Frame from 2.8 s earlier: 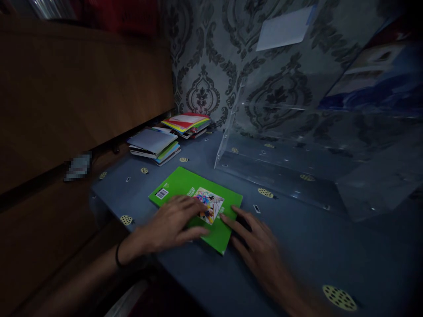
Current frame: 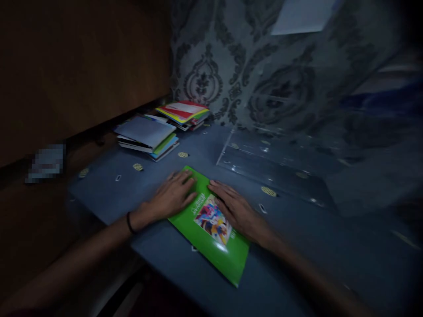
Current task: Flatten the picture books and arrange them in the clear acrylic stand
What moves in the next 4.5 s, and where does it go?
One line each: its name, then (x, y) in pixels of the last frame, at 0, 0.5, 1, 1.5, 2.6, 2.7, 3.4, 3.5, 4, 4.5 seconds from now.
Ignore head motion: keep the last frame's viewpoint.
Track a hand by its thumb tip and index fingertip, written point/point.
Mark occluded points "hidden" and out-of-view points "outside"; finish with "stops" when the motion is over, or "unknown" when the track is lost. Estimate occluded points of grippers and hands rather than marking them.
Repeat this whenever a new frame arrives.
left hand: (196, 193)/(197, 183) (201, 193)/(200, 180) (251, 223)/(255, 209) (245, 260)/(255, 248) (188, 196)/(188, 180) (175, 208)/(177, 189) outside/(266, 299) outside/(272, 302) (174, 221)/(173, 201) (168, 206)/(168, 195)
right hand: (215, 199)/(204, 187) (262, 228)/(246, 210) (282, 222)/(267, 201) (273, 226)/(258, 209) (266, 227)/(250, 213) (266, 227)/(250, 212) (267, 229)/(250, 215) (267, 230)/(250, 215) (264, 230)/(251, 218) (255, 234)/(244, 221)

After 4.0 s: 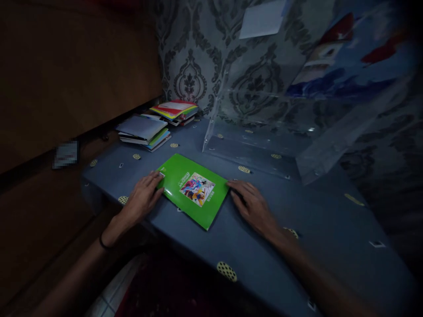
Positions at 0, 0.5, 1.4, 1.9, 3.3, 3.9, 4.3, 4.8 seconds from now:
green picture book: (192, 187) (189, 188) (179, 195) (181, 193) (199, 190) (187, 192) (193, 181) (191, 181)
left hand: (164, 190)/(165, 178) (160, 182)/(161, 175) (181, 171)/(188, 166) (184, 170)/(189, 166) (222, 205)/(221, 193) (159, 186)/(163, 175) (171, 169)/(173, 164) (157, 159)/(163, 167)
right hand: (231, 193)/(223, 186) (224, 196)/(218, 188) (196, 169)/(185, 161) (226, 206)/(214, 193) (249, 200)/(237, 190) (220, 216)/(208, 206) (220, 198)/(209, 192) (169, 173)/(163, 167)

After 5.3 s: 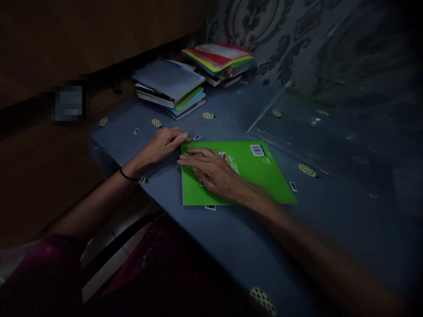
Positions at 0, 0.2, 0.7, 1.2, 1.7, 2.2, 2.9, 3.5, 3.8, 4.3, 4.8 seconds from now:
green picture book: (230, 170) (231, 172) (234, 176) (241, 177) (243, 174) (251, 171) (249, 174) (261, 184) (260, 181) (260, 181) (264, 182)
left hand: (190, 134)/(189, 146) (190, 134)/(189, 145) (190, 153)/(191, 150) (179, 219)/(193, 211) (201, 219)/(204, 214) (207, 195)/(212, 190) (271, 165)/(282, 166) (278, 222)/(295, 223) (278, 220)/(288, 220) (277, 219)/(286, 212) (283, 220)/(287, 214)
right hand: (193, 167)/(175, 165) (199, 187)/(178, 186) (204, 221)/(183, 217) (220, 211)/(203, 209) (298, 212)/(277, 199) (311, 222)/(288, 211) (301, 218)/(285, 208) (320, 214)/(301, 204) (314, 214)/(295, 204) (308, 215)/(290, 209) (313, 218)/(293, 211)

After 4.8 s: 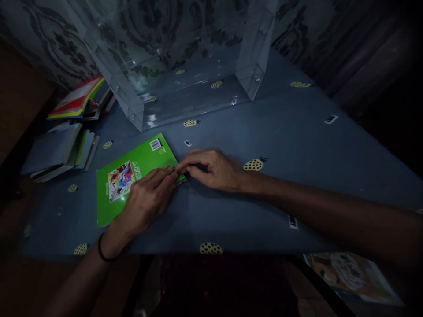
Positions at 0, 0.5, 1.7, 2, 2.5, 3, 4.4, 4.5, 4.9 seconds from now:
green picture book: (135, 177) (136, 176) (130, 177) (132, 175) (138, 175) (130, 177) (124, 176) (123, 176) (90, 182)
left hand: (176, 184)/(180, 176) (147, 183)/(153, 169) (97, 187)/(105, 176) (97, 188)/(104, 177) (100, 192)/(110, 182) (144, 207)/(137, 185) (117, 208)/(125, 186) (111, 209)/(121, 189) (61, 201)/(65, 180)
right hand: (186, 167)/(175, 173) (185, 169)/(174, 175) (132, 198)/(117, 202) (104, 213)/(91, 217) unknown

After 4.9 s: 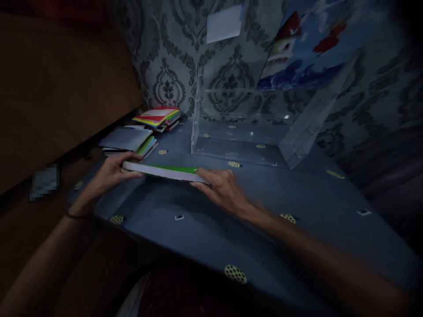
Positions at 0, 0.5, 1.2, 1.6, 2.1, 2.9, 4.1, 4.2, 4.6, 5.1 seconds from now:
green picture book: (165, 171) (186, 158) (183, 194) (182, 195) (185, 194) (194, 193) (191, 192) stops
left hand: (145, 173)/(143, 161) (155, 140)/(162, 147) (211, 159)/(192, 162) (187, 149)/(187, 155) (185, 165)/(187, 160) (218, 178)/(224, 173) (211, 179)/(218, 175) (198, 176)/(204, 173) (144, 207)/(152, 196) (177, 240)/(189, 219)
right hand: (191, 180)/(197, 185) (210, 162)/(211, 170) (187, 225)/(183, 220) (213, 205)/(212, 217) (232, 177)/(224, 170) (235, 178)/(228, 165) (198, 249)/(180, 246) (198, 247)/(181, 247) (197, 247)/(182, 247) (202, 240)/(183, 239)

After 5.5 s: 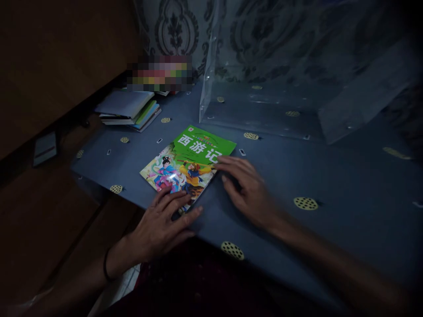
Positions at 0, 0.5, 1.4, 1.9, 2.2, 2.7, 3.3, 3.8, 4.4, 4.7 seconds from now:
green picture book: (188, 164) (184, 154) (183, 157) (182, 155) (182, 153) (183, 152) (186, 151) (184, 154) (180, 155) (179, 156)
left hand: (193, 228)/(202, 211) (169, 198)/(186, 187) (220, 170)/(225, 147) (208, 165)/(225, 151) (217, 161)/(230, 153) (218, 158)/(219, 150) (221, 154)/(221, 149) (241, 218)/(246, 197) (172, 153)/(176, 148) (161, 147)/(163, 140)
right hand: (225, 177)/(209, 167) (231, 169)/(220, 160) (234, 151)/(223, 143) (240, 151)/(228, 140) (243, 152)/(232, 140) (241, 155)/(231, 141) (241, 154)/(233, 138) (239, 155)/(227, 143) (231, 159)/(218, 155) (230, 159)/(216, 156)

